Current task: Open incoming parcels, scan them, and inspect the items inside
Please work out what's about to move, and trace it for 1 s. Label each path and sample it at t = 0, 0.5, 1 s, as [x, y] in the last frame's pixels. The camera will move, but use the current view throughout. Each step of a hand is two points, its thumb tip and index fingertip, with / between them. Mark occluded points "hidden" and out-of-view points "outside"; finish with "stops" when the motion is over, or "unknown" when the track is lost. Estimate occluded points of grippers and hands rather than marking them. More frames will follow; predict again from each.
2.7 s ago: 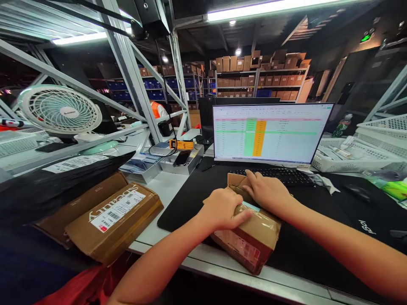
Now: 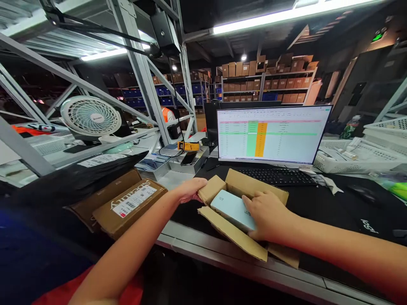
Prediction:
brown cardboard parcel: [242, 216] [194, 188] [186, 192]
pale blue Sbeauty product box: [234, 210] [316, 131] [308, 182]
left hand: [214, 182]/[209, 188] [165, 181]/[162, 191] unknown
right hand: [251, 231]/[244, 197] [324, 162]/[310, 151] [317, 205]/[312, 192]

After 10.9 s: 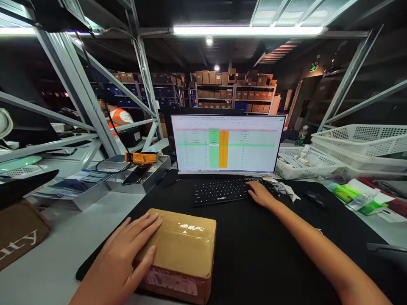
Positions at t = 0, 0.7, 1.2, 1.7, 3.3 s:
brown cardboard parcel: [178, 254] [175, 250] [176, 245] [174, 251] [177, 252]
left hand: [153, 245]/[163, 218] [142, 258]/[151, 228] [140, 259]/[148, 228] [139, 260]/[149, 231] [154, 264]/[170, 213]
right hand: [252, 191]/[252, 185] [246, 186]/[243, 179] [243, 185]/[242, 182] [242, 186]/[242, 182] [330, 219]/[327, 216]

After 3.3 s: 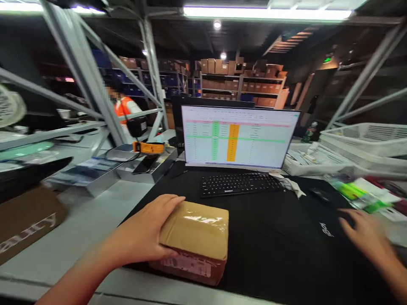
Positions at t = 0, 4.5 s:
brown cardboard parcel: [193, 240] [206, 242]
left hand: [172, 249]/[185, 204] [179, 222]/[178, 205]
right hand: [339, 218]/[335, 214] [318, 191]/[322, 185]

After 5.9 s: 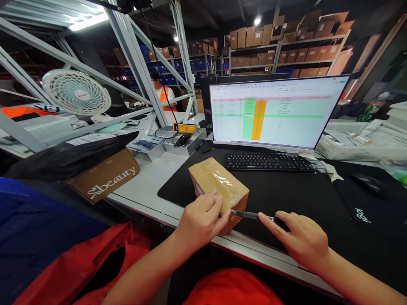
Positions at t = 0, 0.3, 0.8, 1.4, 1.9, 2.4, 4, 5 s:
brown cardboard parcel: [219, 191] [218, 193] [208, 200] [215, 199] [213, 200] [213, 200] [205, 198] [214, 203]
slim black utility knife: [251, 215] [262, 204] [243, 161] [197, 170] [244, 184] [289, 198] [275, 193] [275, 193]
left hand: [227, 209]/[226, 200] [224, 214]/[224, 203] [194, 230]/[203, 182] [217, 216]/[205, 190] [215, 221]/[205, 190] [211, 220]/[205, 186] [174, 205]/[191, 187] [197, 158]/[196, 163]
right hand: [282, 224]/[260, 216] [294, 212]/[270, 202] [259, 169]/[252, 160] [218, 175]/[212, 171] unknown

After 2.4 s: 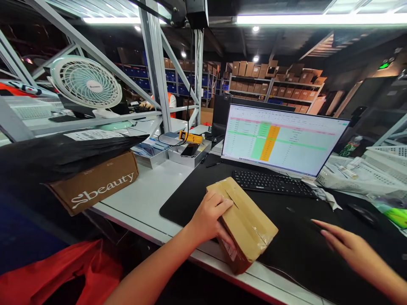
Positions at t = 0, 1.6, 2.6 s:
slim black utility knife: [313, 225] [299, 218] [299, 218]
left hand: [242, 246]/[233, 205] [206, 227]/[218, 205] [220, 173]/[215, 178]
right hand: [323, 232]/[314, 225] [251, 204]/[242, 204] [292, 265]/[278, 264]

